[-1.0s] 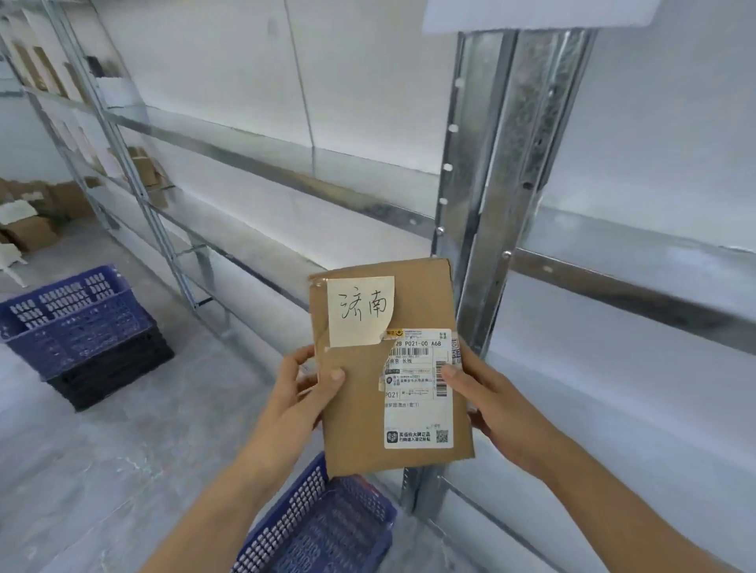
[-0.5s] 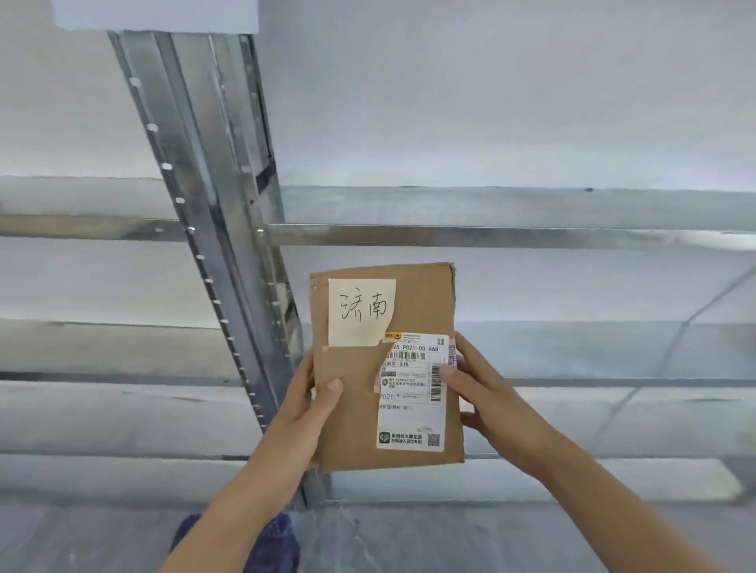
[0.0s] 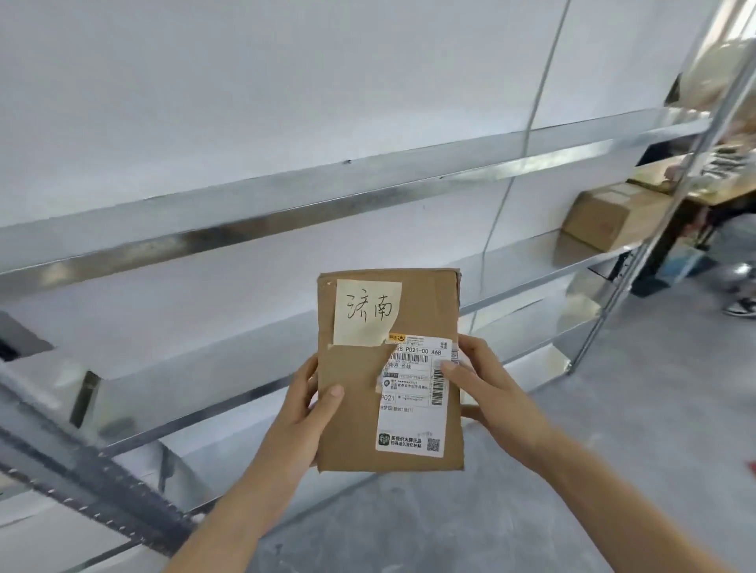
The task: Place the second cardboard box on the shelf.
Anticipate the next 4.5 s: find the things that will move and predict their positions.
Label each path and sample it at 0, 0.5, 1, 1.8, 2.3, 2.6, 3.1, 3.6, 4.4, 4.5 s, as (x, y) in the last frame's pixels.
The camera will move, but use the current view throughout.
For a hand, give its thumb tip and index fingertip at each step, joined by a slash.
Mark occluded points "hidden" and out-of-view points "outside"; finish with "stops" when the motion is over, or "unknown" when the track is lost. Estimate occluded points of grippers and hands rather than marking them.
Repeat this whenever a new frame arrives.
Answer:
cardboard box with 济南 sticky note: (390, 370) (671, 348) outside outside outside outside outside outside (719, 87) (720, 86)
left hand: (335, 379)/(326, 348) (618, 351)/(595, 341) (732, 274)/(721, 263) outside/(748, 206) outside outside outside (740, 47)/(720, 39) (698, 60)/(691, 66) (698, 60)/(695, 65)
right hand: (446, 362)/(440, 340) (741, 333)/(723, 308) outside outside outside outside outside outside (748, 74)/(751, 67) (746, 76)/outside

